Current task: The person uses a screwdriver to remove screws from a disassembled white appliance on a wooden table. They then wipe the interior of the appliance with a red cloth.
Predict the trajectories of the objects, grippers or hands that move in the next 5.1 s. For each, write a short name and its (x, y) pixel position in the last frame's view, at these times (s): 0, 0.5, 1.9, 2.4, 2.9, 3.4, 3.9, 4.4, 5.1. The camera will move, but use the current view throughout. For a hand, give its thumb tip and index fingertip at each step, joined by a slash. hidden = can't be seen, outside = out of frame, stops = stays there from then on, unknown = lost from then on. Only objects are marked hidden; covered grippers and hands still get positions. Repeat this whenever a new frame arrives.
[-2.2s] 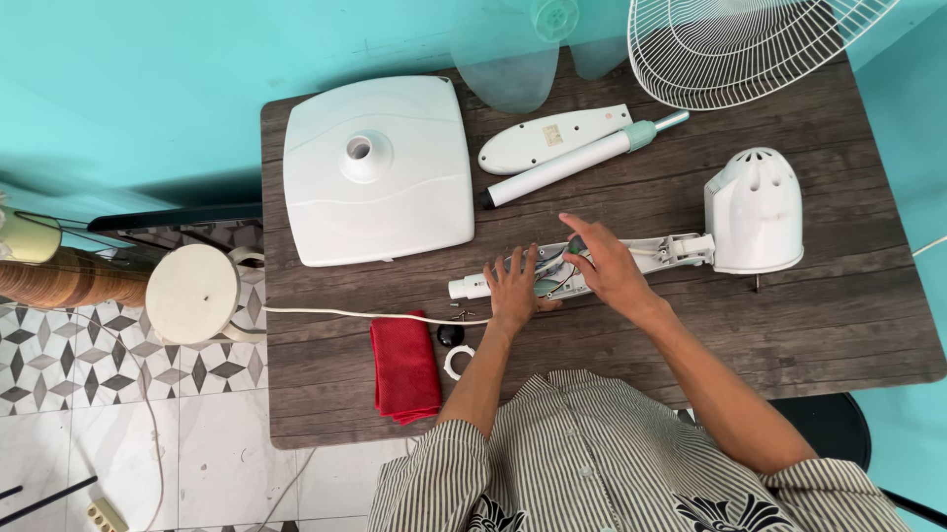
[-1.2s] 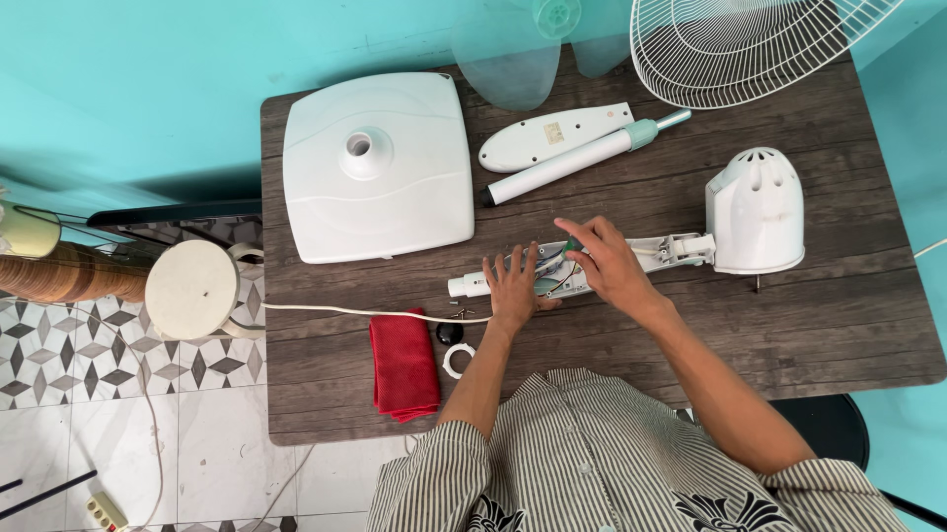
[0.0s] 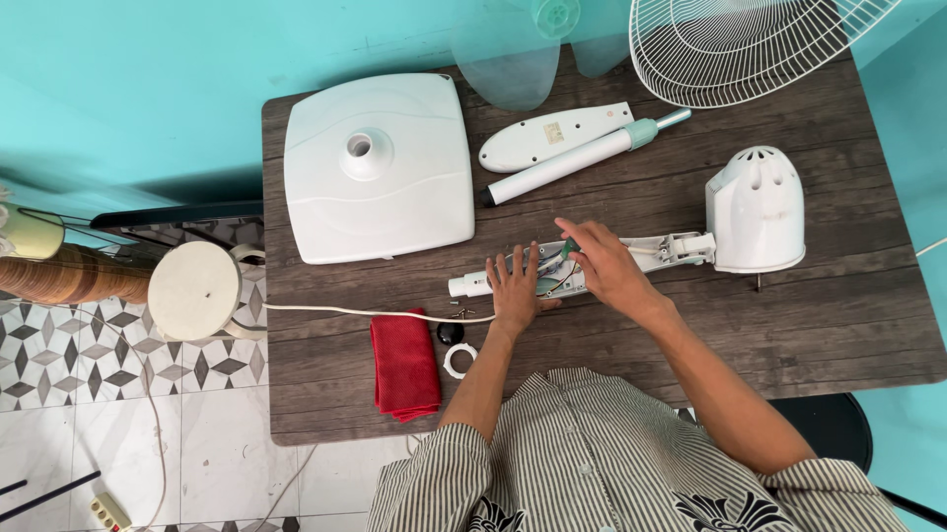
right hand: (570, 257)/(558, 219) (564, 253)/(555, 229) (570, 252)/(558, 227) (558, 255)/(555, 232) (565, 256)/(554, 224) (554, 261)/(553, 237) (569, 257)/(556, 217) (559, 262)/(554, 241) (574, 258)/(556, 228)

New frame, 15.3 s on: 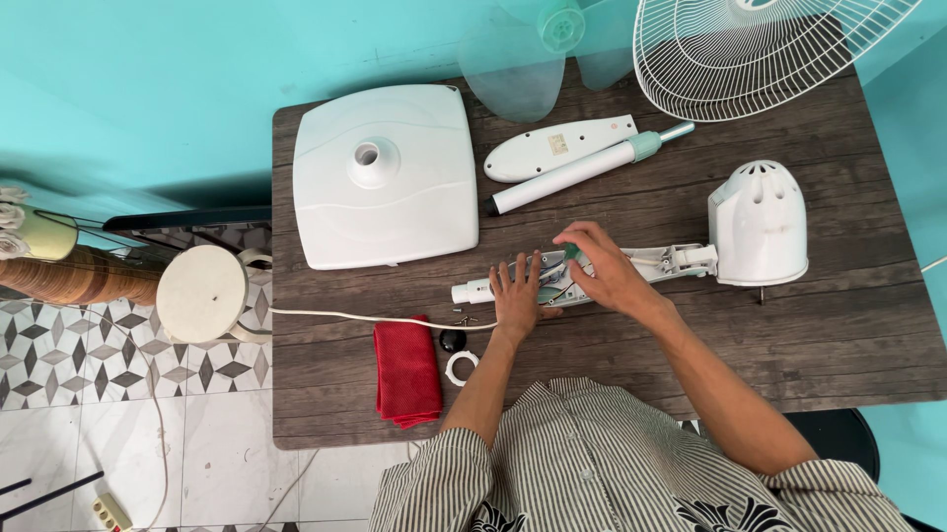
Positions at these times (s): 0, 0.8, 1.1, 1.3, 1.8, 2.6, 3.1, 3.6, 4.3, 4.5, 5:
right hand: (572, 267)/(560, 243) (570, 264)/(560, 241) (571, 258)/(560, 229) (577, 260)/(562, 225) (569, 261)/(558, 235) (570, 263)/(556, 238) (576, 265)/(561, 233) (573, 259)/(564, 223) (569, 262)/(558, 236) (573, 260)/(562, 225) (567, 261)/(559, 236)

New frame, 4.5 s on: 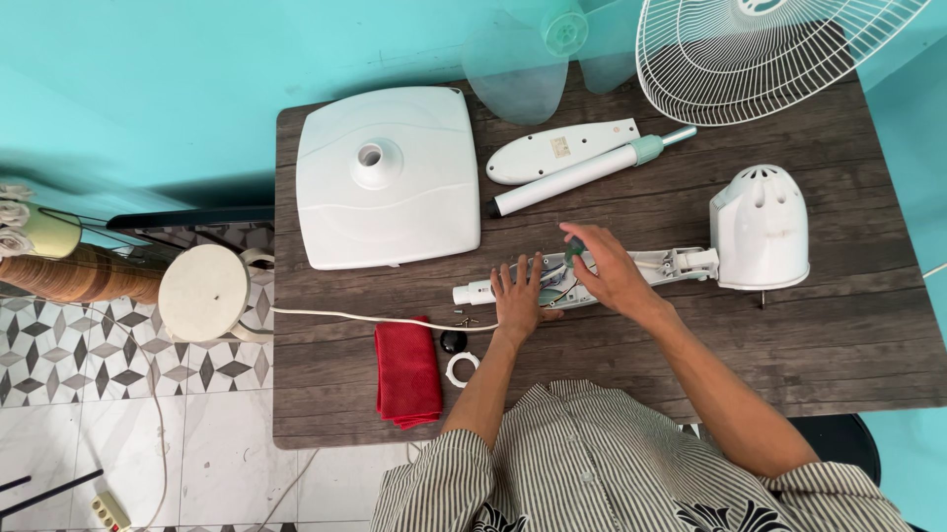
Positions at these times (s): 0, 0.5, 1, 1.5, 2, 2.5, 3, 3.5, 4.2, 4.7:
green-handled screwdriver: (574, 248) (573, 251) (576, 253) (573, 249) (575, 252) (578, 250) (583, 247) (607, 232) (592, 233) (580, 250)
right hand: (574, 261)/(563, 225) (567, 261)/(559, 237) (579, 260)/(564, 232) (571, 259)/(561, 228) (571, 263)/(561, 240) (581, 258)/(564, 233) (583, 255)/(570, 226) (623, 227)/(639, 204) (623, 247)/(630, 252) (597, 275)/(590, 251)

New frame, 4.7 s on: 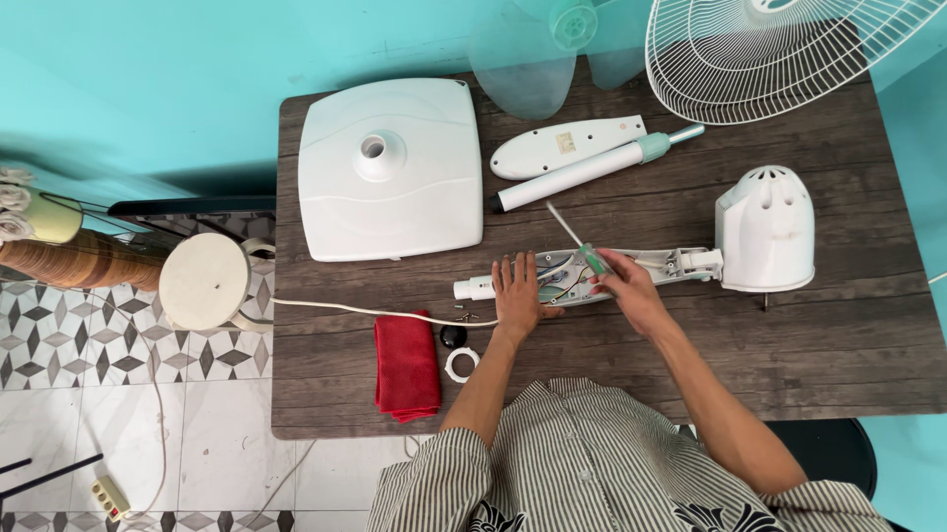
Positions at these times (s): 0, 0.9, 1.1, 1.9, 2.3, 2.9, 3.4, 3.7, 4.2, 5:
green-handled screwdriver: (583, 248) (610, 234) (614, 234) (619, 232) (626, 223) (586, 232) (557, 255) (542, 257) stops
left hand: (562, 315)/(528, 253) (564, 314)/(529, 251) (565, 316)/(529, 251) (548, 311)/(507, 259) stops
right hand: (599, 275)/(593, 250) (609, 277)/(604, 250) (610, 276)/(605, 249) (612, 273)/(608, 246) (622, 263)/(619, 236) (593, 253)/(609, 234) (553, 261)/(562, 243) (530, 265)/(542, 249) stops

